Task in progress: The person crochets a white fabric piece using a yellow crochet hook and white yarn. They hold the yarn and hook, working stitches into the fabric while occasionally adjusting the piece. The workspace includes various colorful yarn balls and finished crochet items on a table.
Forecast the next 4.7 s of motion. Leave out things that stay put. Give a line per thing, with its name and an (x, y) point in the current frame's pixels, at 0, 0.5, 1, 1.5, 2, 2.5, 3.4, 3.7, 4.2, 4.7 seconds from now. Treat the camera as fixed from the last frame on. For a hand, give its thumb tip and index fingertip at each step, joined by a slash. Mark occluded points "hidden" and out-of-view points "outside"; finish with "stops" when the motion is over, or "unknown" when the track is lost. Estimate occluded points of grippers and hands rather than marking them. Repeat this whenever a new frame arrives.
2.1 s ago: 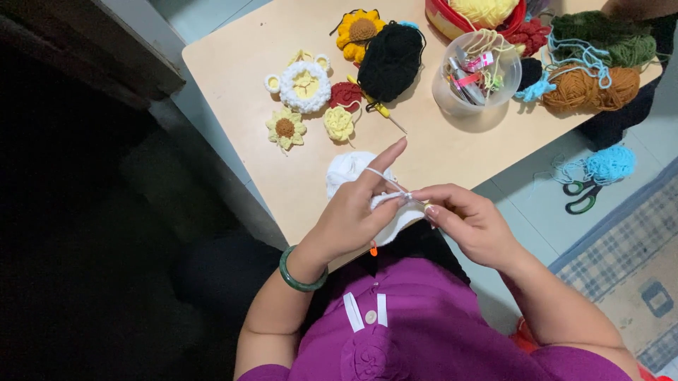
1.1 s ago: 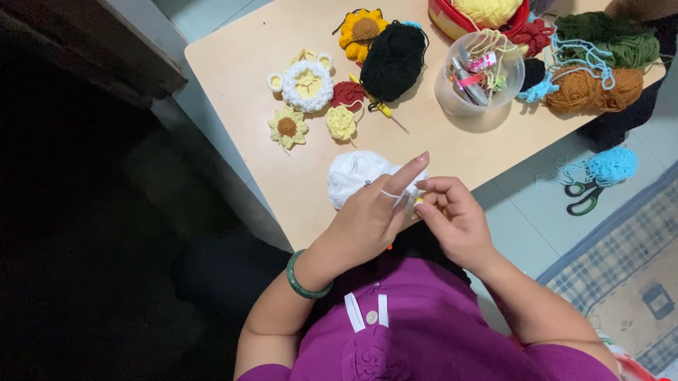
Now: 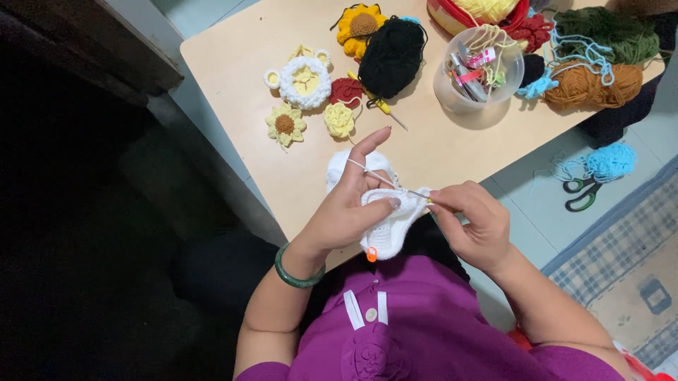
white crochet piece: (392, 222) (385, 227) (430, 248) (466, 269) (477, 254) (406, 205) (366, 223) (367, 224) (380, 202) (377, 220)
yellow crochet hook: (429, 199) (434, 209) (458, 233) (503, 260) (514, 254) (438, 191) (404, 199) (404, 203) (402, 186) (408, 192)
left hand: (393, 209)/(388, 133) (384, 213)/(398, 150) (440, 225)/(465, 181) (485, 251)/(520, 233) (497, 240)/(500, 237) (418, 186)/(412, 125) (372, 195)/(367, 137) (375, 199)/(374, 141) (381, 192)/(363, 140) (389, 208)/(354, 126)
right hand: (431, 200)/(429, 195) (442, 206)/(433, 207) (468, 243)/(454, 224) (503, 276)/(500, 253) (519, 266)/(521, 246) (441, 192)/(432, 174) (413, 200)/(392, 191) (429, 204)/(397, 198) (417, 193)/(392, 178) (415, 199)/(397, 186)

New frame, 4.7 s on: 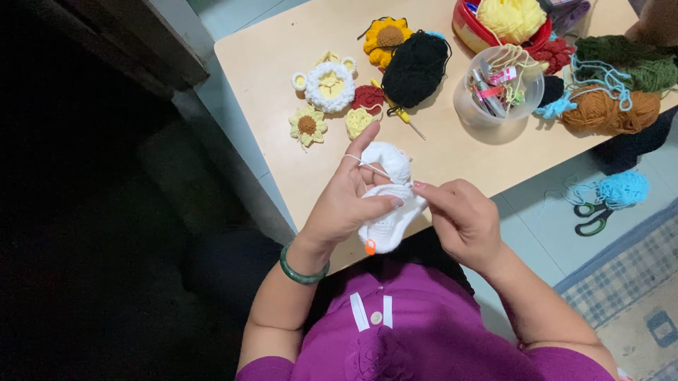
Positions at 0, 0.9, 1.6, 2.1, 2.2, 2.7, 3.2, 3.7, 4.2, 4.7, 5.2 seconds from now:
white crochet piece: (390, 217) (404, 199) (402, 216) (392, 217) (392, 218) (409, 223) (394, 225) (400, 217) (412, 216) (407, 211) (411, 198)
yellow crochet hook: (423, 193) (427, 203) (431, 198) (433, 201) (436, 208) (439, 206) (425, 204) (443, 200) (434, 194) (437, 198) (432, 200)
left hand: (403, 207)/(375, 126) (405, 201)/(418, 153) (406, 202)/(400, 139) (399, 203)/(408, 150) (400, 205)/(411, 154) (408, 203)/(417, 163) (395, 198)/(406, 162) (400, 192)/(405, 182) (416, 205)/(403, 142) (409, 190)/(419, 148) (414, 196)/(428, 157)
right hand: (429, 200)/(412, 185) (431, 205)/(418, 195) (432, 203)/(429, 197) (442, 204)/(434, 204) (445, 209)/(436, 202) (443, 207)/(424, 189) (446, 207)/(419, 197) (447, 206)/(414, 191) (438, 202)/(426, 188) (455, 207)/(430, 191) (436, 201)/(420, 181)

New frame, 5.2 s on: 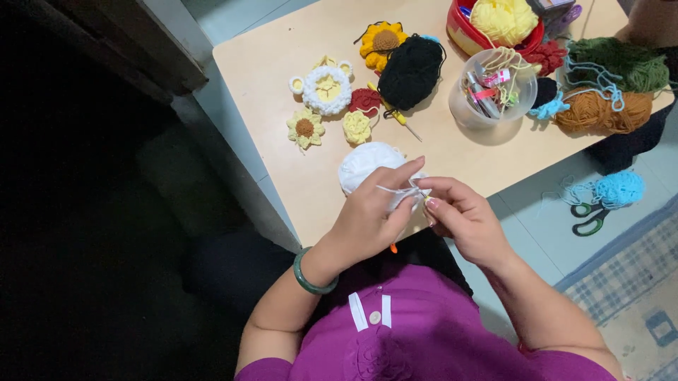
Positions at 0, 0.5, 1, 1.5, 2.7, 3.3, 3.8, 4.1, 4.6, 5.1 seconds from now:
white crochet piece: (407, 199) (407, 203) (404, 215) (399, 217) (389, 222) (388, 222) (396, 224) (408, 221) (399, 223) (404, 207)
left hand: (409, 197)/(422, 158) (417, 208)/(420, 147) (402, 205)/(405, 148) (396, 209)/(410, 158) (388, 203)/(415, 173) (388, 204)/(417, 177) (403, 212)/(421, 181) (408, 200)/(421, 181) (404, 203)/(416, 173) (406, 195)/(411, 181)
right hand: (432, 202)/(416, 183) (432, 204)/(426, 187) (433, 205)/(430, 194) (436, 207)/(432, 199) (437, 209)/(431, 202) (441, 213)/(434, 208) (435, 214)/(422, 191) (441, 208)/(425, 193) (444, 211)/(421, 198) (446, 206)/(422, 192)

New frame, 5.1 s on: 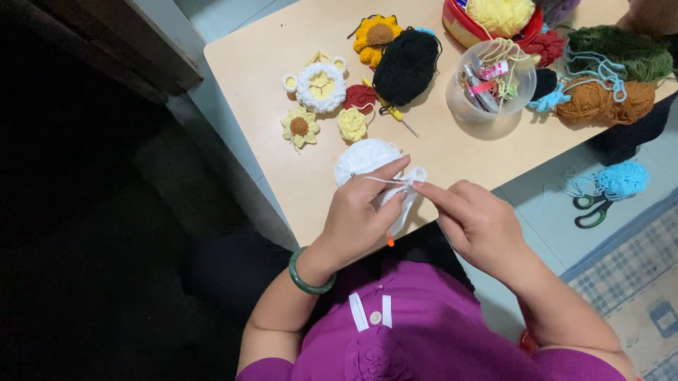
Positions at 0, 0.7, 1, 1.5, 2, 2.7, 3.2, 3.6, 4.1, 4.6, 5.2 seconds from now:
white crochet piece: (400, 205) (400, 220) (404, 218) (405, 208) (403, 215) (397, 218) (398, 217) (397, 218) (394, 218) (393, 220) (398, 223)
yellow crochet hook: (426, 193) (450, 203) (440, 206) (434, 203) (430, 198) (432, 200) (432, 198) (431, 199) (431, 204) (430, 201) (434, 208)
left hand: (402, 194)/(406, 179) (402, 210)/(401, 151) (400, 199)/(410, 156) (421, 209)/(411, 141) (409, 202)/(393, 135) (404, 206)/(408, 151) (406, 207)/(413, 156) (406, 210)/(410, 154) (399, 209)/(410, 166) (396, 204)/(410, 166) (412, 212)/(420, 176)
right hand: (444, 203)/(419, 189) (448, 206)/(422, 193) (446, 208)/(422, 191) (438, 203)/(425, 180) (433, 201)/(428, 190) (437, 204)/(430, 200) (437, 204)/(431, 200) (438, 206)/(431, 200) (436, 207)/(430, 201) (436, 207)/(430, 201) (440, 211)/(423, 193)

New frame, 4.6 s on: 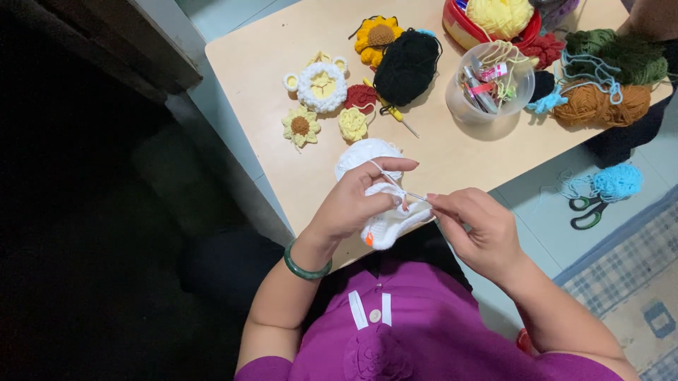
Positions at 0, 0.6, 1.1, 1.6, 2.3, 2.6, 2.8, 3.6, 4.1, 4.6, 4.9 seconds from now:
white crochet piece: (392, 219) (396, 222) (393, 219) (390, 220) (412, 188) (409, 213) (400, 212) (409, 199) (404, 214) (401, 217) (397, 220)
yellow crochet hook: (428, 200) (432, 207) (429, 205) (421, 204) (427, 193) (431, 195) (448, 201) (435, 198) stops
left hand: (394, 203)/(409, 165) (411, 211)/(419, 175) (411, 211)/(414, 166) (400, 200)/(410, 164) (409, 189)/(393, 138) (409, 206)/(394, 139) (403, 206)/(405, 153) (424, 206)/(424, 150) (408, 205)/(398, 137) (401, 206)/(408, 150) (395, 201)/(411, 167)
right hand: (435, 205)/(429, 200) (438, 210)/(421, 193) (434, 207)/(419, 189) (453, 210)/(422, 201) (430, 195)/(416, 173) (438, 201)/(419, 187) (445, 205)/(422, 191) (437, 198)/(426, 174) (436, 202)/(431, 190) (438, 201)/(432, 196) (440, 204)/(432, 200)

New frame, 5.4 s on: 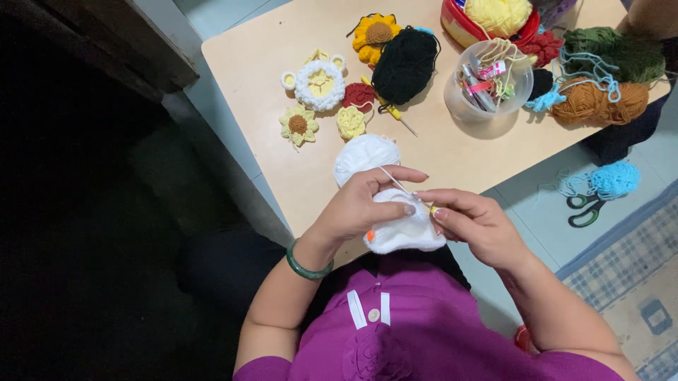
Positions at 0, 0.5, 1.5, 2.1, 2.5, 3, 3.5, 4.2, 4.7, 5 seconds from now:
white crochet piece: (405, 225) (394, 220) (410, 209) (404, 213) (404, 202) (401, 214) (398, 220) (408, 226) (399, 218) (392, 218)
yellow crochet hook: (433, 211) (426, 204) (428, 192) (437, 202) (431, 199) (430, 194) (431, 200) (436, 210) (430, 202) (421, 201)
left hand: (411, 216)/(422, 177) (395, 196)/(408, 162) (405, 204)/(388, 138) (396, 199)/(409, 155) (415, 200)/(418, 145) (404, 207)/(401, 192) (398, 210)/(405, 192) (411, 213)/(421, 183) (394, 196)/(406, 162) (391, 195)/(401, 183)
right hand: (438, 213)/(418, 198) (436, 206)/(413, 195) (435, 200)/(419, 182) (440, 203)/(417, 187) (433, 200)/(420, 176) (433, 200)/(428, 189) (442, 204)/(432, 200) (440, 211)/(422, 194) (433, 204)/(411, 189) (445, 205)/(415, 194)

